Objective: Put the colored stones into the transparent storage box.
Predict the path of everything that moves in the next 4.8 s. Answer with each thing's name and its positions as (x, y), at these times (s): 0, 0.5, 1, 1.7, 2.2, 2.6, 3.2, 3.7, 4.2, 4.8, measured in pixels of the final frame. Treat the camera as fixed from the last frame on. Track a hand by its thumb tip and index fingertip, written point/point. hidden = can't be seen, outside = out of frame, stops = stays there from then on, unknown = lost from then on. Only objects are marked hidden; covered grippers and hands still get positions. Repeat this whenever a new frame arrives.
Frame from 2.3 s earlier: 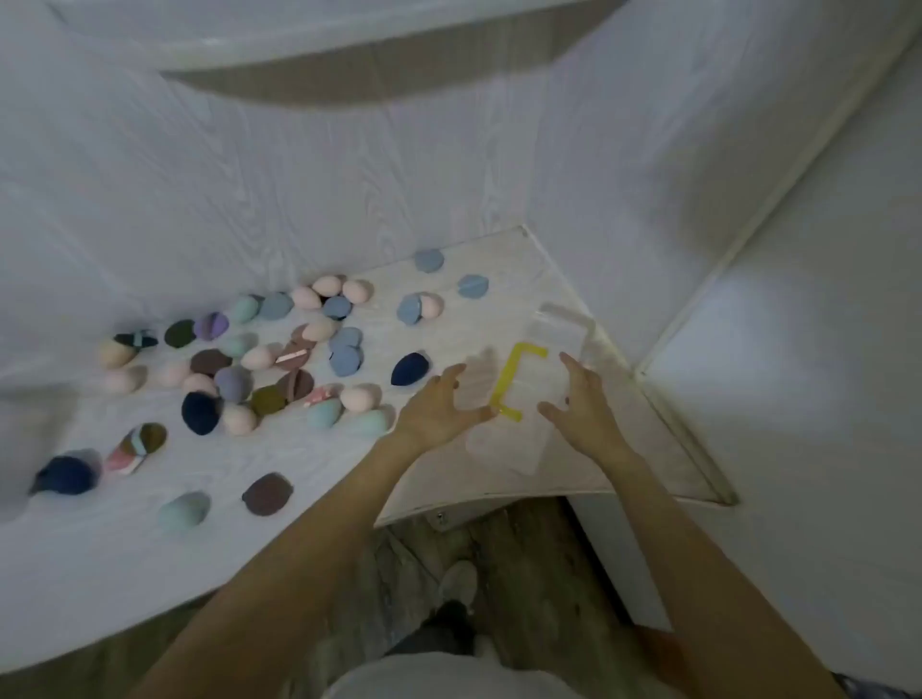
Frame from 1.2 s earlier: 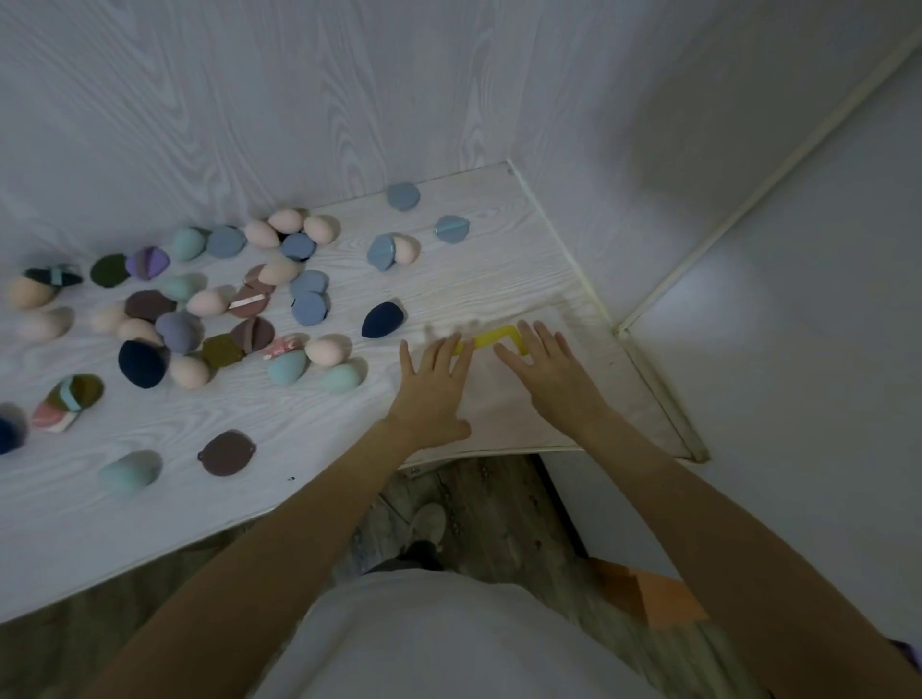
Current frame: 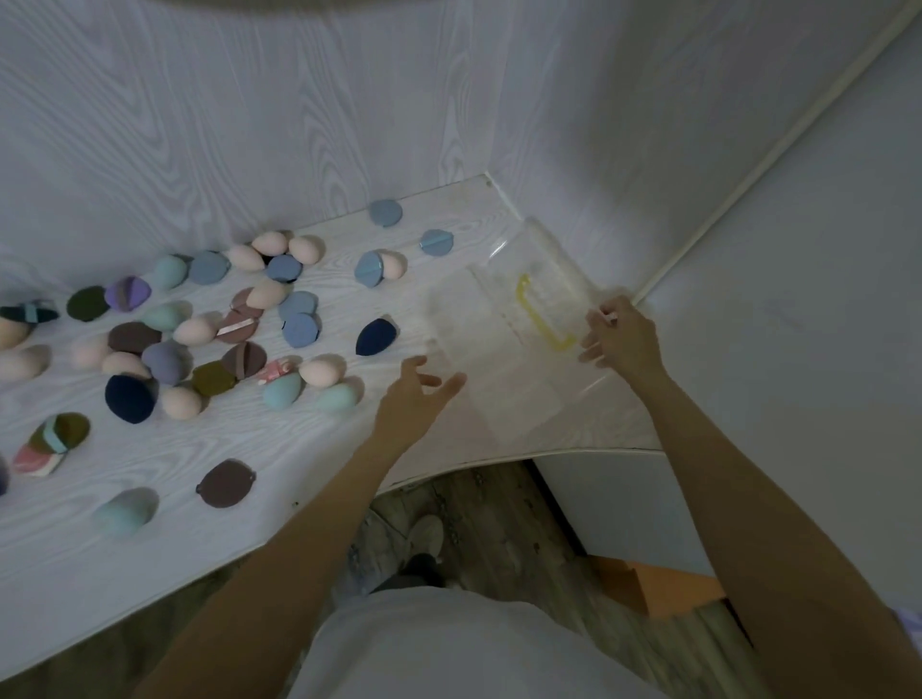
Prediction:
transparent storage box with yellow handle: (507, 339) (451, 359) stops
blue round puff: (300, 330) (300, 330) (300, 330) (293, 340) (331, 312) (459, 282) (441, 301) (415, 304) (417, 300) (412, 295)
blue round puff: (369, 268) (369, 268) (369, 268) (375, 264) (380, 261) (533, 249) (462, 276) (422, 302) hidden hidden
left hand: (465, 371)/(426, 357) (439, 418)/(421, 357) (288, 354)/(287, 340) (285, 344)/(282, 332) (325, 314)/(322, 310) (449, 276)/(454, 273) (433, 305)/(433, 313) (407, 313)/(416, 313) (403, 307)/(409, 309) (400, 301)/(401, 304)
right hand: (591, 313)/(592, 316) (539, 398)/(543, 361) (422, 332)/(407, 326) (378, 283)/(369, 282) (389, 260)/(388, 253) (545, 249)/(550, 247) (474, 274)/(477, 270) (423, 301)/(423, 297) (441, 236)/(440, 235) (446, 240)/(448, 234)

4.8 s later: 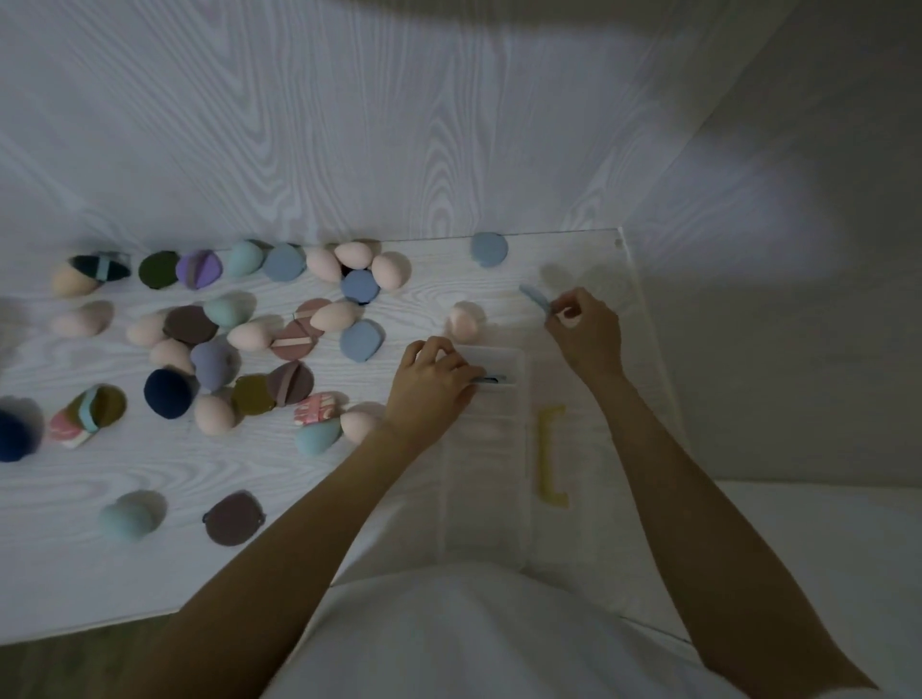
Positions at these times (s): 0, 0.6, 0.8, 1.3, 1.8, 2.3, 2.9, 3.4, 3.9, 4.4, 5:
blue round puff with strap: (536, 298) (488, 372) (489, 374) hidden hidden hidden hidden hidden hidden hidden hidden
blue round puff: (488, 249) (488, 249) (488, 249) (487, 247) (498, 263) (485, 370) (485, 375) (488, 373) hidden hidden hidden
blue round puff: (360, 340) (360, 340) (360, 340) (360, 340) (360, 340) (360, 340) (360, 340) (360, 340) hidden hidden (387, 352)
blue round puff with dark back: (359, 285) (359, 285) (359, 285) (359, 285) (359, 285) (359, 285) (359, 285) (359, 285) (359, 285) (355, 294) (498, 343)
left hand: (472, 383)/(473, 378) (469, 381)/(478, 376) (467, 379)/(475, 376) (467, 376)/(477, 368) (469, 377)/(477, 371) (470, 381)/(477, 379) (471, 380)/(487, 373) (467, 385)/(479, 376) (350, 363)/(368, 332) (341, 352)/(349, 358) (383, 346)/(380, 333)
right hand: (549, 317)/(553, 311) (508, 369)/(506, 372) (504, 372)/(501, 370) (500, 278)/(484, 259) (516, 262)/(520, 258) (504, 372)/(497, 367) (506, 366)/(506, 375) (498, 366)/(501, 374) (413, 312)/(395, 296) (369, 287)/(360, 276) (507, 346)/(502, 329)

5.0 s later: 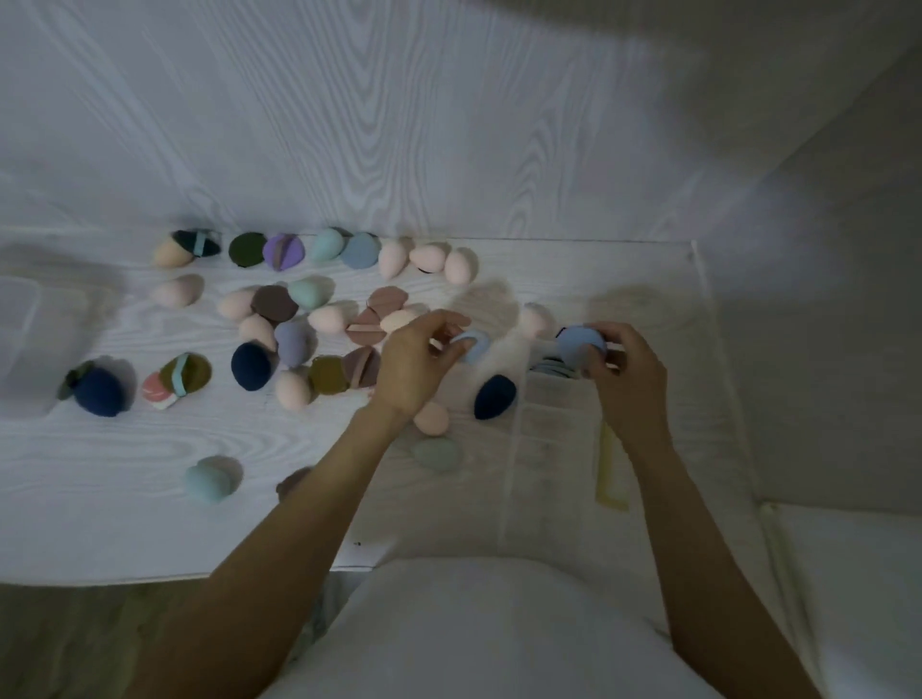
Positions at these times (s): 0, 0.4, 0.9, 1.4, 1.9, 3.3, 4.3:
blue round puff: (471, 344) (507, 369) (548, 396) (542, 407) hidden hidden hidden
blue round puff with dark back: (579, 346) (630, 396) (564, 391) (546, 401) hidden hidden hidden
blue round puff: (360, 249) (360, 249) (360, 249) (360, 249) (360, 249) (559, 370) (555, 380)
left hand: (467, 338)/(465, 326) (568, 409)/(562, 415) (526, 427)/(546, 416) (530, 417)/(525, 391) (410, 370)/(413, 357) (511, 428)/(509, 406) (534, 414)/(536, 411)
right hand: (590, 349)/(586, 332) (639, 403)/(646, 390) (580, 399)/(577, 394) (561, 404)/(558, 402) (536, 362)/(527, 355) (571, 371)/(572, 367) (568, 410)/(569, 407)

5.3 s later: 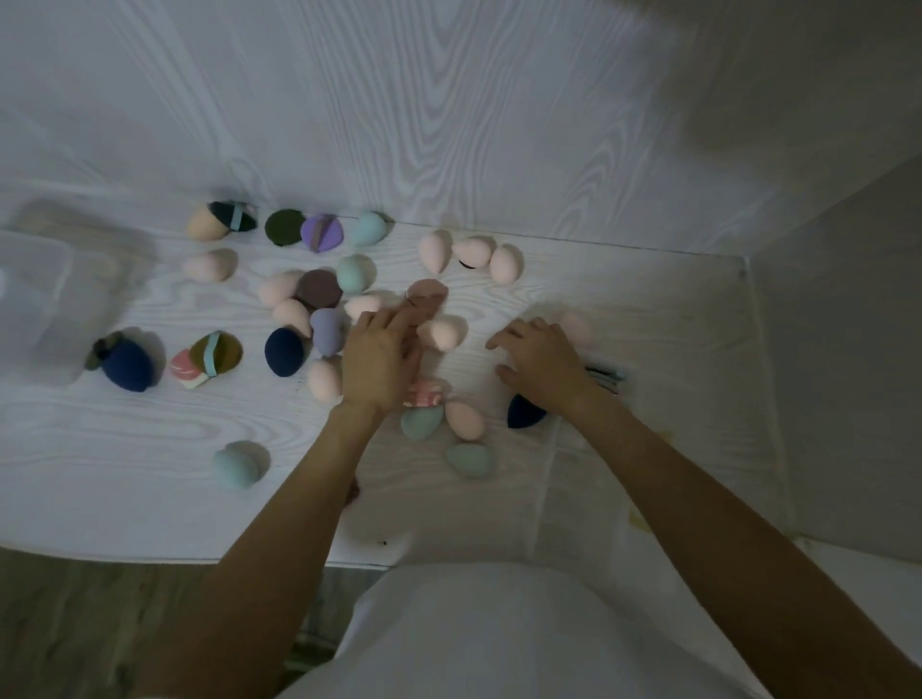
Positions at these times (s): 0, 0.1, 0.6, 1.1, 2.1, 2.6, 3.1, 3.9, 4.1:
dusty pink puff with pale strap: (409, 316) (409, 316) (412, 321) (398, 316) (593, 467) (589, 475) (578, 460) (570, 452) (571, 455)
dusty pink puff: (426, 294) (426, 294) (433, 301) (554, 389) (611, 440) (581, 449) (580, 451) (574, 443) (574, 446)
pink and white patterned puff: (422, 393) (422, 393) (422, 393) (422, 393) (422, 393) (422, 393) (422, 393) (424, 392) (442, 376)
left hand: (413, 342)/(415, 319) (390, 347)/(386, 323) (398, 339)/(400, 328) (408, 317)/(402, 306) (584, 465)/(584, 460) (573, 471)/(578, 464) (394, 373)/(393, 359) (405, 409)/(413, 393) (418, 380)/(429, 366)
right hand: (498, 360)/(492, 339) (475, 338)/(467, 321) (432, 294)/(431, 279) (554, 391)/(563, 391) (634, 451)/(639, 455) (588, 461)/(600, 463) (576, 462)/(588, 451) (577, 458)/(576, 442) (573, 458)/(573, 440)

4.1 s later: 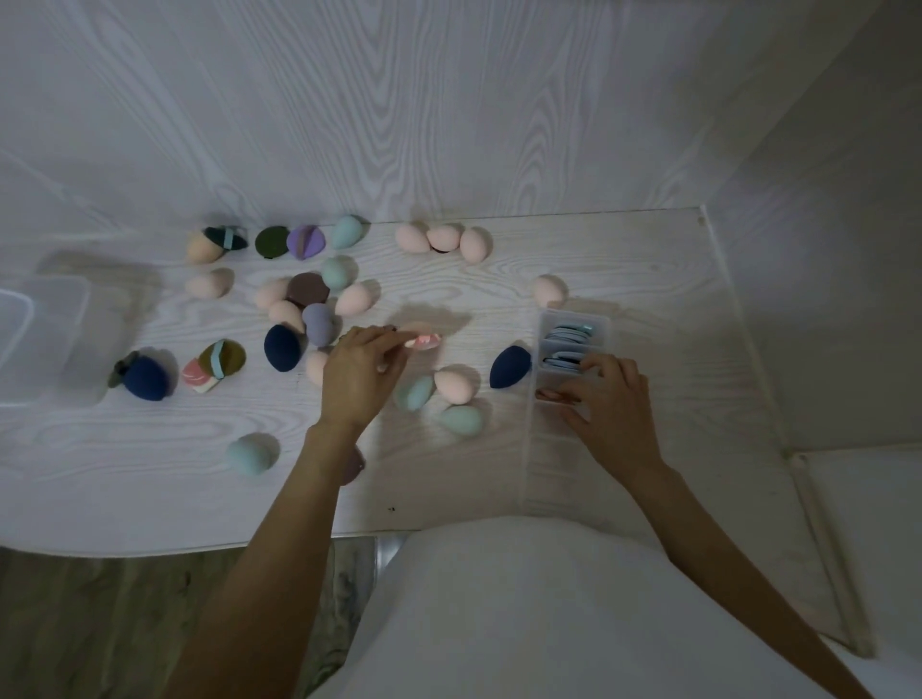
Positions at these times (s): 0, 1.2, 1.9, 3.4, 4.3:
pink and white patterned puff: (422, 342) (563, 394) (565, 392) (462, 383) hidden
pink and white patterned puff: (196, 375) (196, 375) (196, 375) (202, 363) (595, 376)
olive puff with teal strap: (222, 357) (222, 357) (222, 357) (246, 341) (248, 345)
left hand: (401, 349)/(410, 335) (549, 398)/(548, 397) (532, 381)/(535, 377) (197, 361)/(196, 352) (554, 405)/(550, 386)
right hand: (557, 403)/(554, 387) (581, 382)/(579, 380) (573, 387)/(583, 381) (212, 351)/(210, 319) (615, 380)/(610, 375)

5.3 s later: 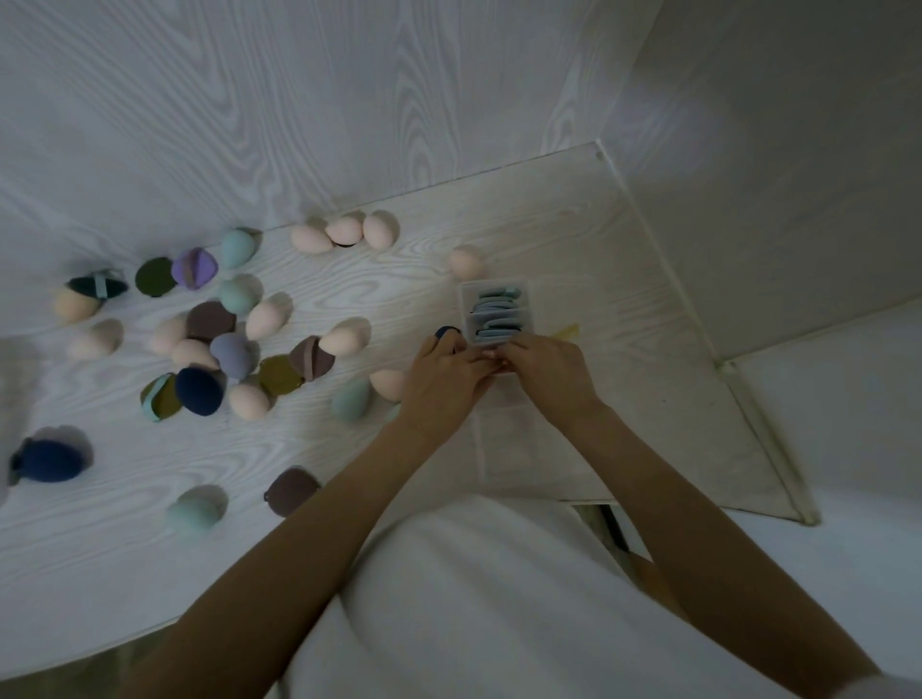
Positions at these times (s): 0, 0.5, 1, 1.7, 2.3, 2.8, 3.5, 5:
transparent storage box with yellow handle: (507, 386) (507, 386) (507, 386) (507, 386) (507, 386) (507, 386) (507, 386) (489, 362)
brown puff with strap: (311, 357) (311, 357) (311, 357) (309, 361) (310, 343) (533, 362) (512, 389) (479, 387)
brown round puff: (210, 320) (210, 320) (210, 320) (210, 320) (212, 320) (491, 391) (508, 403) (473, 393)
brown round puff: (291, 491) (291, 491) (291, 491) (291, 491) (291, 491) (291, 491) (291, 491) (478, 377)
left hand: (493, 372)/(494, 367) (484, 374)/(488, 360) (464, 374)/(471, 358) (266, 393)/(256, 373) (190, 314)/(184, 310) (475, 393)/(475, 383) (501, 411)/(515, 402) (468, 371)/(471, 361)
right hand: (509, 378)/(508, 370) (517, 351)/(508, 354) (532, 365)/(522, 359) (305, 366)/(297, 338) (314, 344)/(312, 335) (543, 369)/(546, 358) (529, 389)/(527, 381) (492, 390)/(477, 381)

